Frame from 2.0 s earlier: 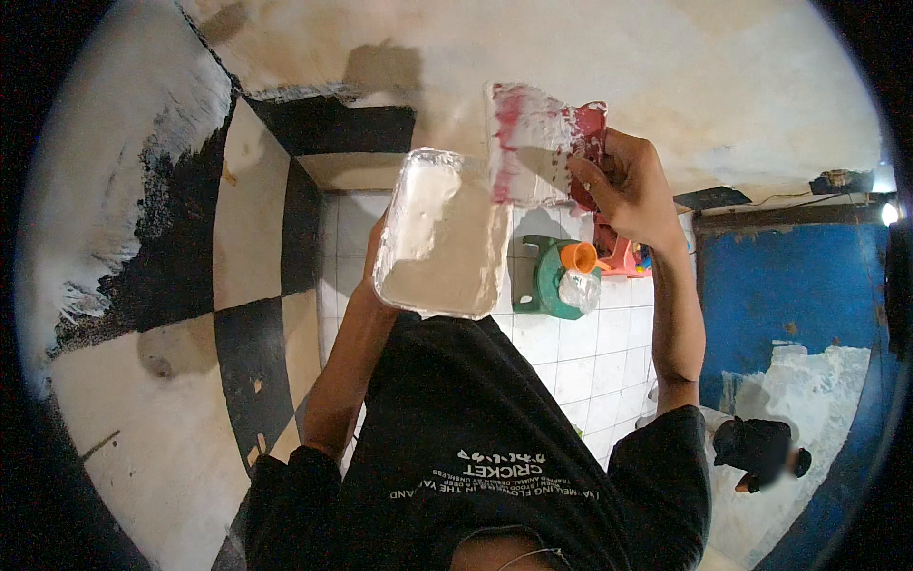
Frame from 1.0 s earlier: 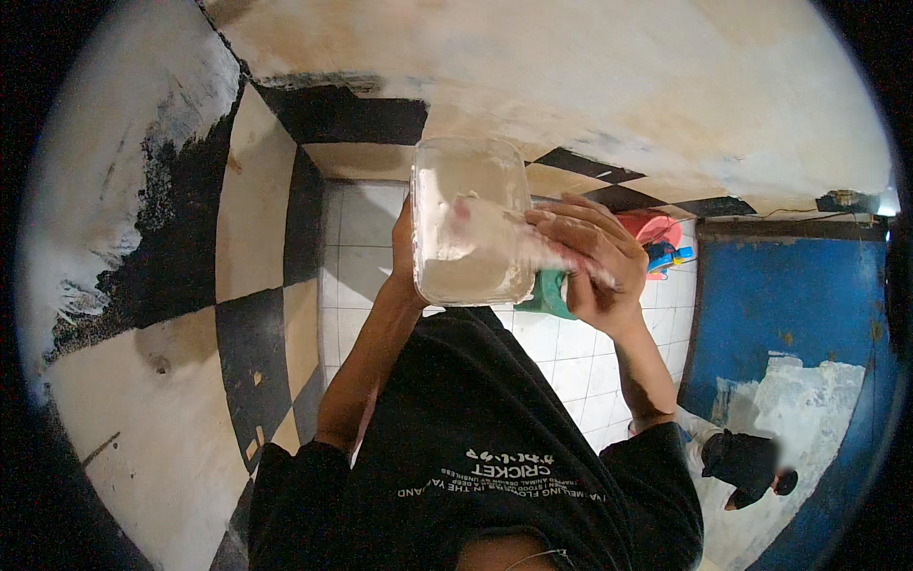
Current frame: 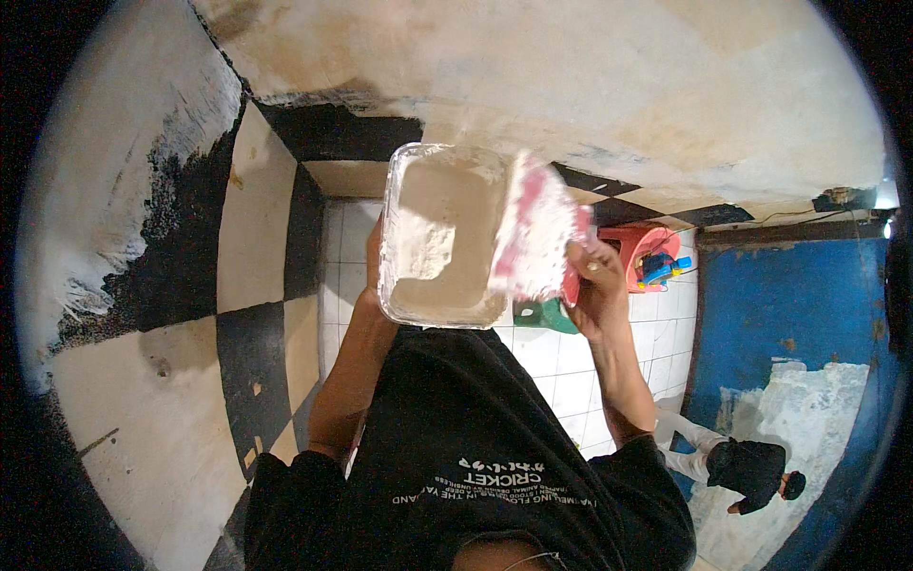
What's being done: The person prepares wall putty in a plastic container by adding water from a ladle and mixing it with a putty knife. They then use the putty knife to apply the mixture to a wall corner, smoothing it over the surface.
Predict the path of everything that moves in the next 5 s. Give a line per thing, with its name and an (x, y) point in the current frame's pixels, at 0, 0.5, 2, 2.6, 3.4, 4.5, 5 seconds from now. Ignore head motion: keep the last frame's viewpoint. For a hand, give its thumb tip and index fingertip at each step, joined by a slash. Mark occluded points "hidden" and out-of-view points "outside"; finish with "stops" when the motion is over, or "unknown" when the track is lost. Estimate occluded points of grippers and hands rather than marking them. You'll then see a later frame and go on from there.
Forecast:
clear plastic container of putty: (445, 237) (425, 231) (461, 252) (455, 256) (472, 263) (468, 245) (468, 239)
red putty knife: (539, 233) (599, 215) (550, 193) (575, 205) (509, 195) (497, 184) (507, 171)
left hand: (397, 206)/(433, 195) (376, 203)/(415, 189) (405, 224)/(450, 205) (405, 225)/(453, 215) (424, 224)/(468, 217) (421, 203)/(465, 192) (415, 203)/(456, 188)
right hand: (580, 256)/(566, 243) (618, 250)/(607, 245) (581, 251)/(585, 238) (607, 239)/(598, 237) (559, 220)/(555, 207) (556, 201)/(537, 190) (569, 196)/(549, 176)

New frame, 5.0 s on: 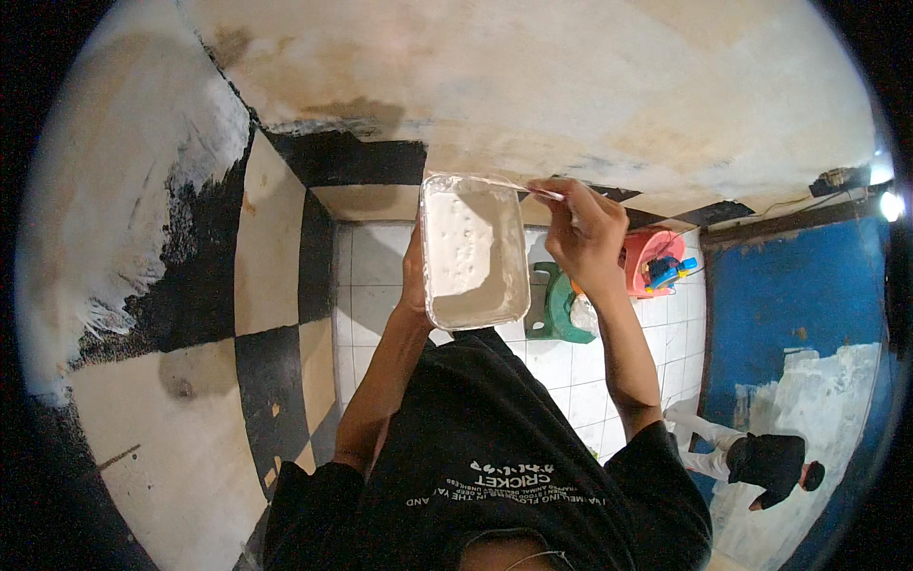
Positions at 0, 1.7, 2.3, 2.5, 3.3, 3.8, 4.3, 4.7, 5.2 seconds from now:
clear plastic container of putty: (475, 253) (465, 240) (468, 241) (466, 245) (457, 247) (458, 251) (458, 255) (458, 257) (472, 258)
red putty knife: (506, 186) (494, 199) (510, 244) (524, 245) (513, 260) (507, 251) (502, 269) (508, 221) (531, 285)
left hand: (423, 221)/(461, 205) (406, 225)/(447, 198) (413, 226)/(456, 203) (429, 253)/(450, 208) (415, 246)/(435, 216) unknown
right hand: (566, 204)/(546, 187) (528, 228)/(534, 223) (544, 262)/(542, 253) (548, 267)/(549, 259) (528, 278)/(532, 269) (514, 279)/(521, 269) (502, 287)/(500, 294) (517, 263)/(519, 256) (562, 290)/(547, 257)

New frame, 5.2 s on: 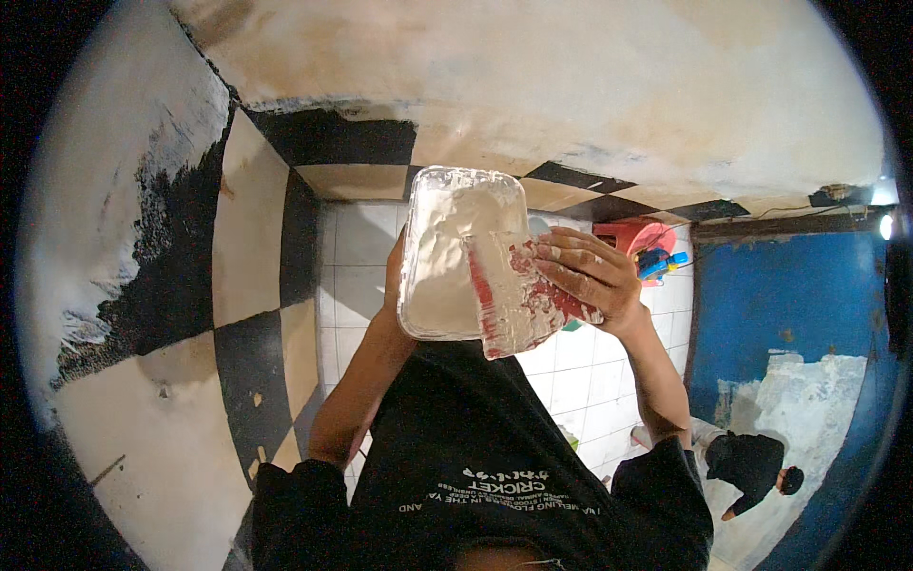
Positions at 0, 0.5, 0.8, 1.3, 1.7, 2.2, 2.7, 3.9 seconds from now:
clear plastic container of putty: (459, 253) (472, 264) (471, 263) (455, 250) (447, 250) (459, 264) (436, 251) (427, 248)
red putty knife: (524, 293) (559, 315) (577, 319) (616, 238) (506, 239) (522, 267) (547, 274) (529, 273)
left hand: (412, 225)/(447, 213) (434, 231)/(466, 220) (432, 228)/(467, 218) (400, 215)/(443, 203) (394, 222)/(443, 206) (416, 238)/(459, 228) (388, 228)/(429, 212) (377, 250)/(411, 225)
right hand: (556, 299)/(543, 264) (589, 318)/(583, 290) (604, 320)/(603, 295) (627, 265)/(623, 250) (549, 224)/(529, 234) (553, 253)/(539, 267) (578, 274)/(568, 278) (538, 289)/(545, 272)

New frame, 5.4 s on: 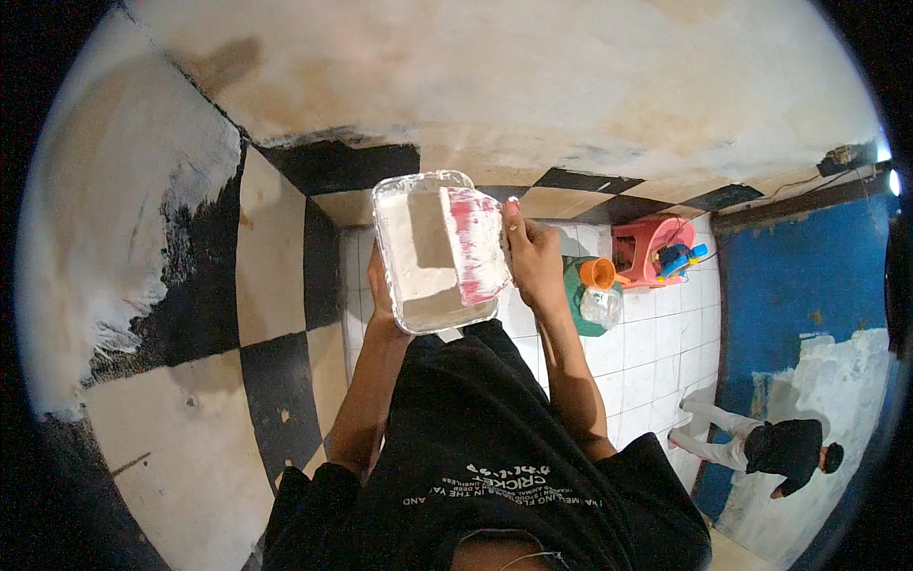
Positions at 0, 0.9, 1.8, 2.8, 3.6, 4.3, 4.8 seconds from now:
clear plastic container of putty: (432, 253) (438, 270) (474, 274) (453, 264) (445, 263) (455, 273) (511, 284)
red putty knife: (478, 244) (501, 175) (539, 247) (532, 266) (518, 213) (510, 226) (586, 249)
left hand: (380, 237)/(414, 219) (394, 239)/(432, 225) (437, 235)/(476, 231) (414, 237)/(444, 225) (383, 246)/(424, 222) (399, 256)/(438, 233) (481, 259)/(521, 249)
right hand: (508, 207)/(502, 247) (539, 190)/(543, 177) (571, 259)/(565, 247) (544, 264)/(544, 252) (554, 250)/(555, 237) (542, 268)/(543, 240) (606, 282)/(611, 277)

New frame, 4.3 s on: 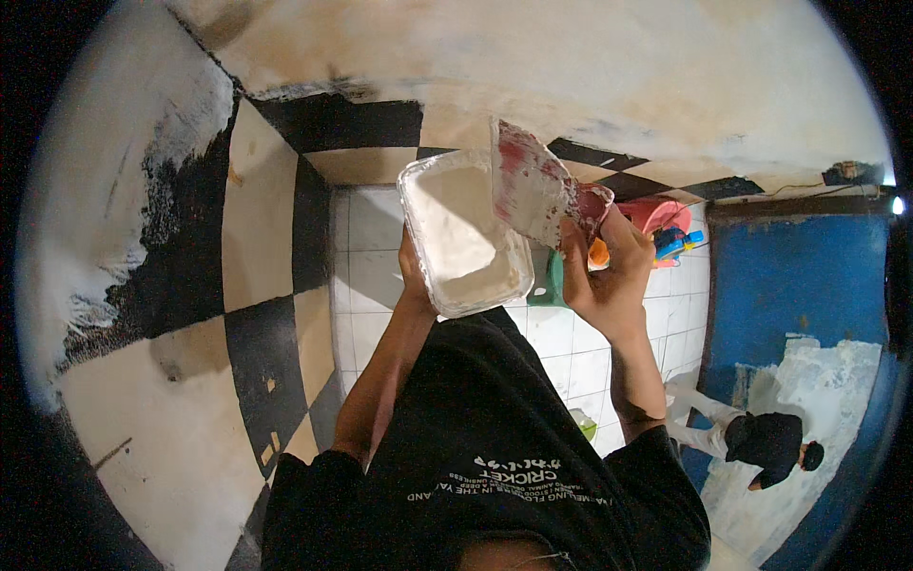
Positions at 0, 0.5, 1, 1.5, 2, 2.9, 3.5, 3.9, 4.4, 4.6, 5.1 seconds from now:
clear plastic container of putty: (465, 236) (521, 251) (566, 256) (581, 261) (519, 246) (425, 208) (403, 196) (398, 193) (407, 198) (407, 195) (404, 187)
red putty knife: (542, 187) (611, 221) (662, 231) (658, 242) (584, 237) (426, 191) (419, 169) (397, 181) (414, 186) (422, 178) (420, 167)
left hand: (406, 214)/(448, 191) (492, 222)/(533, 216) (522, 228)/(561, 220) (543, 237)/(576, 219) (480, 239)/(499, 218) (376, 173)/(424, 169) (353, 169)/(410, 156) (340, 174)/(400, 153) (355, 166)/(406, 164) (352, 165)/(405, 158) (352, 158)/(407, 148)
right hand: (573, 235)/(577, 205) (629, 257)/(634, 252) (676, 247)/(676, 256) (681, 240)/(674, 239) (615, 227)/(615, 224) (449, 183)/(451, 187) (444, 170)/(451, 169) (420, 179)/(426, 174) (441, 168)/(435, 174) (455, 163)/(452, 174) (441, 168)/(446, 164)

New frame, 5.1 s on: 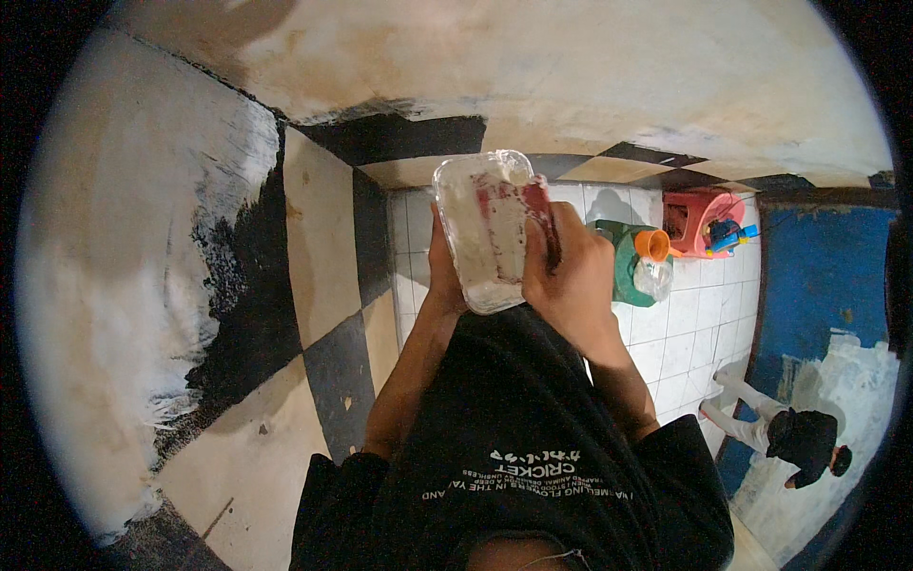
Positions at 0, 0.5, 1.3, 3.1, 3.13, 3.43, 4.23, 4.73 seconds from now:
clear plastic container of putty: (486, 230) (484, 230) (486, 234) (484, 232) (482, 231) (475, 221) (489, 226) (488, 204)
red putty knife: (512, 227) (505, 225) (500, 231) (517, 228) (517, 227) (511, 214) (535, 207) (560, 164)
left hand: (430, 204)/(484, 185) (431, 207)/(487, 187) (424, 211)/(484, 186) (427, 209)/(482, 193) (425, 210)/(479, 194) (420, 203)/(471, 185) (433, 195)/(487, 182) (432, 185)/(480, 162)
right hand: (534, 228)/(540, 224) (531, 224)/(536, 223) (524, 225)/(532, 221) (549, 215)/(540, 217) (547, 215)/(538, 216) (536, 228)/(531, 209) (573, 212)/(564, 204) (609, 167)/(598, 157)

